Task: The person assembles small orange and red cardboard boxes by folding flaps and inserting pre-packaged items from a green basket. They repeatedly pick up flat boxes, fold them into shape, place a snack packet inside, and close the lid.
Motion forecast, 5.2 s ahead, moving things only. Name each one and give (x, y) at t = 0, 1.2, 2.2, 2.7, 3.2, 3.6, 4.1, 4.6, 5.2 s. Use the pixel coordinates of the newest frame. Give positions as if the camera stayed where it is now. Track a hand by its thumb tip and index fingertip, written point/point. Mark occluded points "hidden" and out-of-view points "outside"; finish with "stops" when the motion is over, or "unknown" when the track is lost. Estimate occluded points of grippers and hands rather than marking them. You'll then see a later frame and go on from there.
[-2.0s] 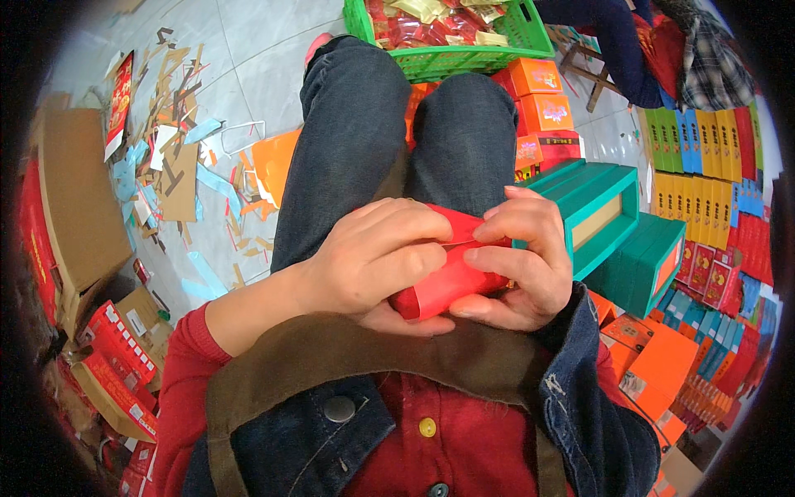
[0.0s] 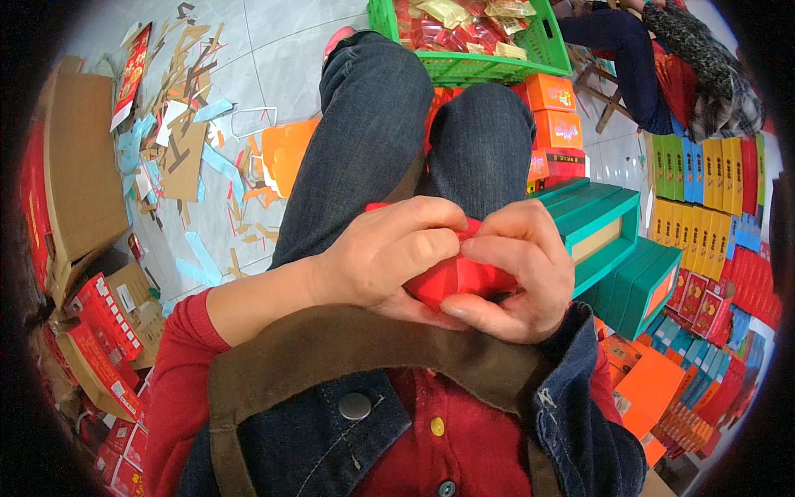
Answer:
red cardboard box: (450, 267) (476, 192) (449, 167) (462, 171) (453, 180) (490, 217) (609, 185) (552, 159) (560, 162)
left hand: (457, 310)/(462, 242) (387, 162)/(359, 79) (342, 152)/(325, 122) (349, 158)/(324, 125) (349, 167)/(324, 127) (410, 183)/(387, 121) (424, 54)/(431, 18) (344, 49)/(350, 41) (351, 46)/(362, 37)
right hand: (449, 289)/(470, 252) (509, 210)/(525, 141) (505, 209)/(505, 166) (502, 214)/(516, 168) (474, 231)/(493, 182) (494, 198)/(509, 145) (593, 198)/(603, 191) (521, 180)/(542, 170) (548, 180)/(553, 176)

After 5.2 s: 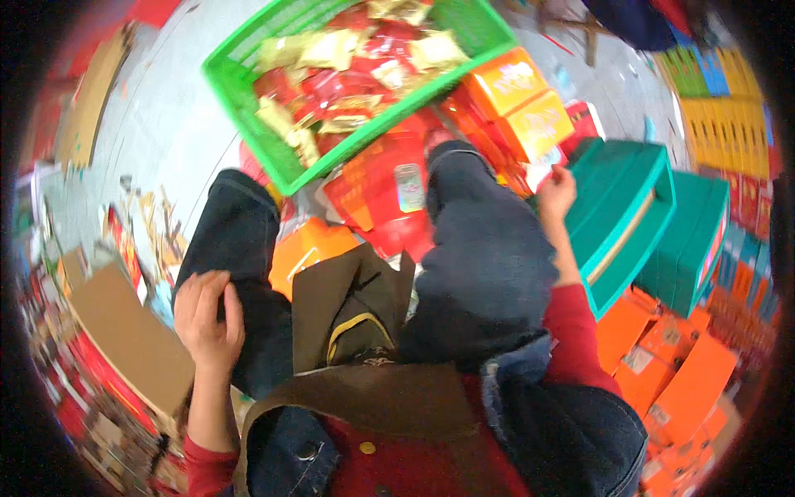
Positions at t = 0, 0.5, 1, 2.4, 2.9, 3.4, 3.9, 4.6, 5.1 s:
red cardboard box with white flaps: (391, 199) (391, 199) (374, 215) (76, 277) (75, 173) (121, 202) (153, 233) (164, 267) (166, 265)
left hand: (224, 288)/(223, 277) (207, 303)/(200, 296) (200, 308)/(192, 306) (268, 149)/(193, 79) (231, 115)/(203, 15) (243, 123)/(223, 48) (272, 116)/(251, 67) (277, 152)/(266, 67) (276, 157)/(252, 55)
right hand: (548, 178)/(553, 169) (370, 195)/(402, 170) (399, 186)/(408, 184) (196, 105)/(188, 50) (287, 60)/outside (312, 64)/(305, 15) (326, 0)/(291, 21) (288, 100)/(266, 69) (285, 102)/(267, 72)

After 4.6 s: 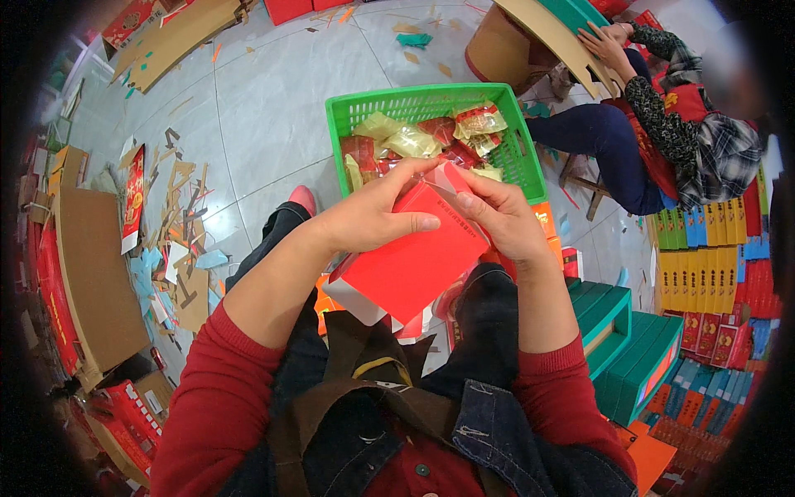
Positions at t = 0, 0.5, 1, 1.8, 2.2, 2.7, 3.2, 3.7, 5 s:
red cardboard box with white flaps: (412, 252) (409, 253) (403, 258) (402, 259) (399, 262) (396, 264) (397, 269) (401, 274) (418, 237)
left hand: (435, 223)/(436, 164) (432, 225)/(437, 153) (434, 226)/(444, 153) (431, 223)/(445, 165) (430, 235)/(439, 158) (433, 240)/(439, 161) (430, 244)/(438, 168) (429, 248)/(442, 173) (421, 183)/(429, 163)
right hand: (457, 199)/(442, 168) (447, 196)/(437, 168) (441, 203)/(429, 177) (449, 206)/(429, 186) (442, 215)/(429, 185) (442, 220)/(432, 193) (447, 214)/(441, 191) (442, 217)/(444, 202) (484, 194)/(465, 164)

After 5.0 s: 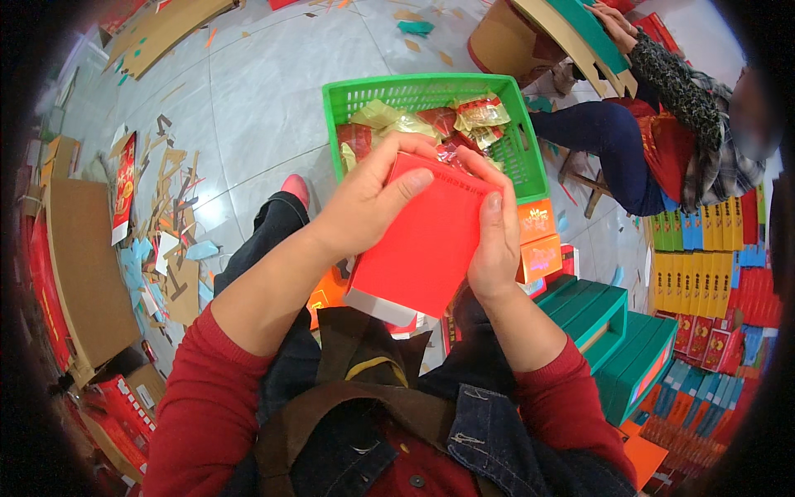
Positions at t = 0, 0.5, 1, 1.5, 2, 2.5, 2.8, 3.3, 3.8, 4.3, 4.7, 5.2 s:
red cardboard box with white flaps: (420, 236) (421, 232) (414, 229) (311, 117) (299, 101) (346, 81) (361, 237) (301, 325) (394, 444) (384, 441) (378, 436) (381, 446)
gold snack packet: hidden hidden hidden hidden hidden (521, 112) (427, 324) hidden hidden hidden hidden hidden
left hand: (426, 177)/(433, 156) (438, 197)/(438, 131) (405, 151)/(418, 143) (234, 86)/(246, 81) (215, 93)/(227, 89) (251, 76)/(264, 70) (271, 213)/(288, 196) (230, 357)/(240, 331) (351, 449)/(334, 395) (351, 459)/(374, 400) (350, 407)/(365, 405) (366, 431)/(362, 400)
right hand: (494, 192)/(472, 158) (489, 204)/(480, 172) (471, 176)/(468, 145) (461, 161)/(464, 167) (391, 203)/(399, 191) (537, 133)/(542, 108) (434, 315)/(444, 281) (482, 483)/(539, 475) (411, 448)/(459, 406) (406, 444)/(423, 392) (433, 421)/(422, 399) (398, 437)/(382, 404)

